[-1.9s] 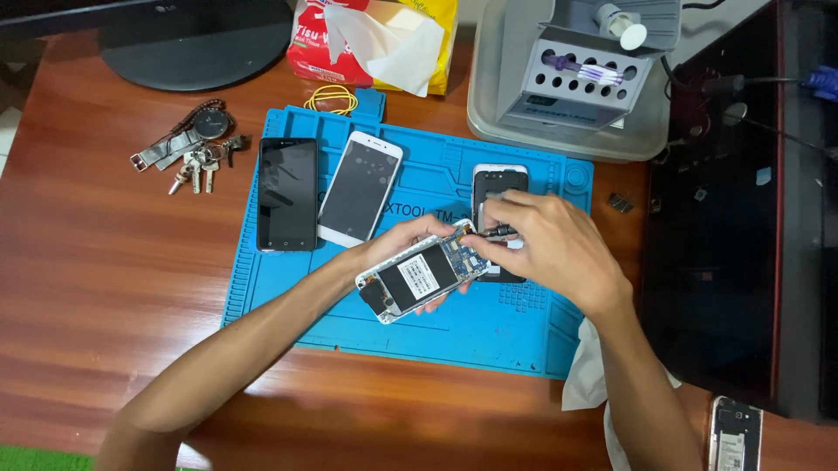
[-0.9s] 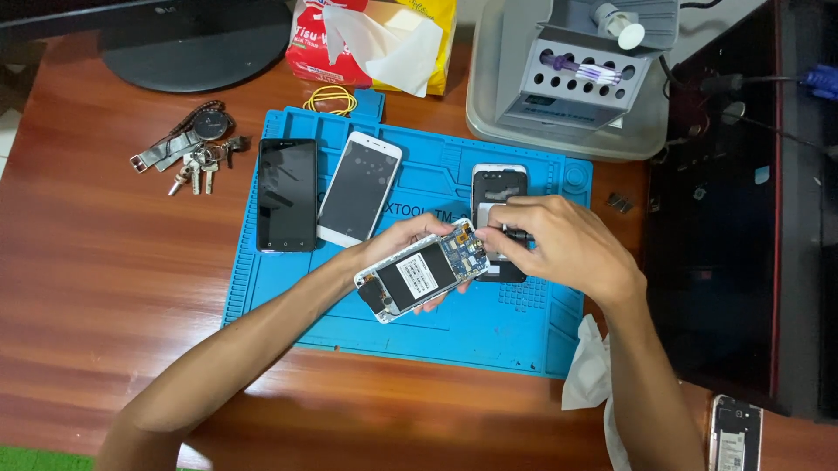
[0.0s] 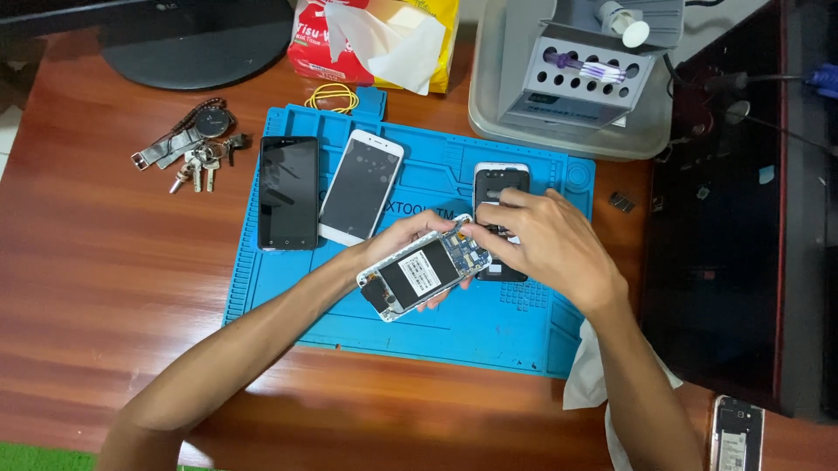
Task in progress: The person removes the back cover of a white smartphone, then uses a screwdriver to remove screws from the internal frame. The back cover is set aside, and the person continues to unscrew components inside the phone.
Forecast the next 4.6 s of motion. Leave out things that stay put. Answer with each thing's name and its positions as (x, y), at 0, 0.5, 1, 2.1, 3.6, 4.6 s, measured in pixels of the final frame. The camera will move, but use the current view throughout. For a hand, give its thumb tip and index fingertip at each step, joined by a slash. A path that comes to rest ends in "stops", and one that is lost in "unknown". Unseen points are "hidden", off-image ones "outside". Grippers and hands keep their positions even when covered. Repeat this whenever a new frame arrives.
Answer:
opened white smartphone: (423, 270) (422, 267) (426, 264) (432, 246) (428, 238) (426, 240)
black precision screwdriver: (503, 232) (500, 228) (517, 210) (518, 225) (481, 213) (484, 213)
blue phone circuit board: (465, 249) (463, 244) (465, 235) (450, 208) (444, 197) (443, 198)
left hand: (458, 217)/(476, 278) (452, 214)/(477, 273) (446, 208)/(484, 269) (421, 199)/(483, 191) (424, 179)/(468, 205) (427, 185)/(461, 207)
right hand: (471, 231)/(480, 234) (473, 226)/(480, 233) (488, 206)/(501, 224) (513, 238)/(499, 215) (453, 223)/(466, 190) (447, 224)/(471, 191)

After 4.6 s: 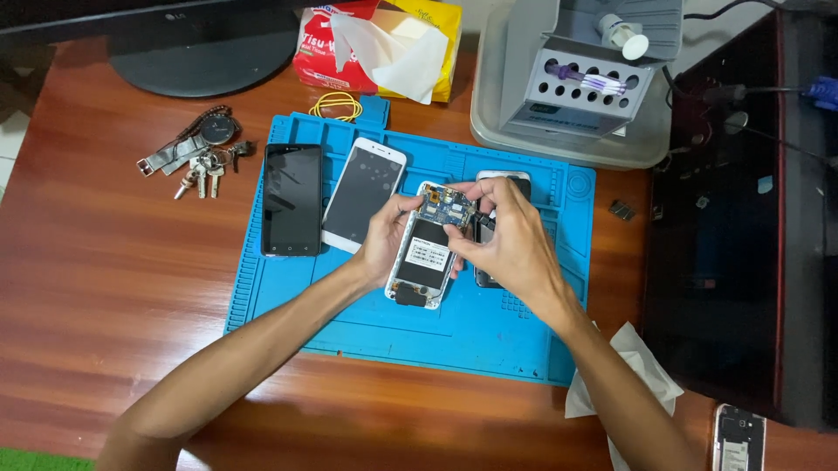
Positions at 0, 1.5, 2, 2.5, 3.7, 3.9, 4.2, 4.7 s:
opened white smartphone: (428, 247) (427, 262) stops
black precision screwdriver: (486, 221) (487, 227) (489, 226) (489, 226) (498, 235) stops
blue phone circuit board: (445, 207) (448, 227) (450, 228) (452, 229) (460, 233) stops
left hand: (429, 194)/(463, 216) (429, 208)/(467, 265) (428, 211)/(471, 253) (434, 207)/(466, 263) (447, 213)/(463, 275) (446, 209)/(469, 265) (443, 211)/(466, 262) (446, 212)/(464, 279)
right hand: (449, 232)/(473, 200) (470, 227)/(461, 212) (471, 226)/(462, 210) (473, 225)/(464, 217) (480, 222)/(484, 230) (470, 247)/(482, 214) (475, 239)/(483, 212) (475, 249)/(480, 216)

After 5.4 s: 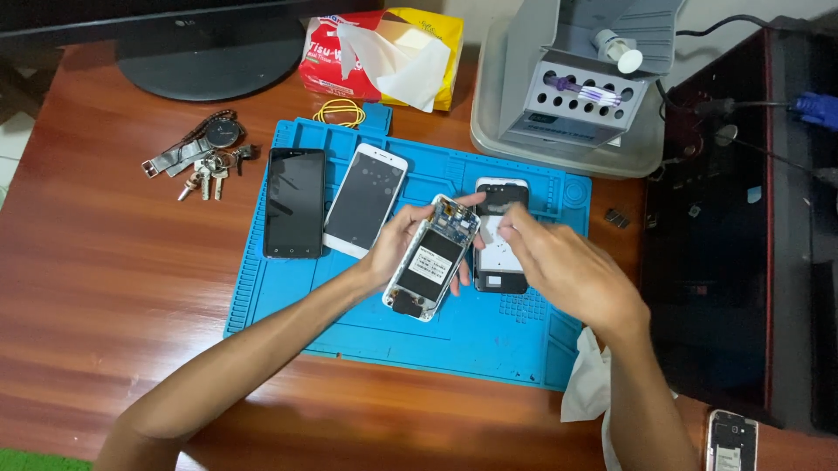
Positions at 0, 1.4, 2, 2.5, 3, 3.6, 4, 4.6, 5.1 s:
blue phone circuit board: (454, 222) (452, 229) (448, 230) (450, 231) (445, 240) (445, 246) (440, 241) (440, 244) (439, 235)
left hand: (431, 210)/(481, 196) (436, 202)/(469, 223) (443, 201)/(473, 231) (434, 207)/(475, 239) (434, 215)/(466, 221) (439, 207)/(463, 221) (428, 210)/(467, 232) (422, 212)/(467, 224) (422, 204)/(465, 218)
right hand: (521, 242)/(503, 230) (446, 250)/(450, 211) (443, 250)/(449, 210) (447, 258)/(453, 213) (450, 270)/(450, 224) (449, 275)/(449, 229) (449, 274)/(458, 224) (452, 272)/(461, 232) (443, 266)/(459, 226)

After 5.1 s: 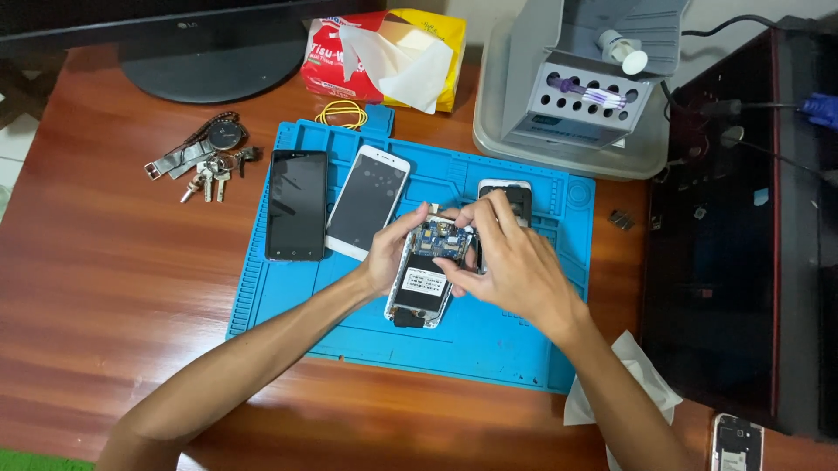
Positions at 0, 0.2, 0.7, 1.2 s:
left hand: (424, 207)/(467, 221) (423, 206)/(470, 218) (425, 202)/(475, 232) (411, 188)/(479, 209)
right hand: (445, 269)/(461, 229) (444, 264)/(463, 223) (441, 259)/(455, 221) (488, 208)/(485, 207)

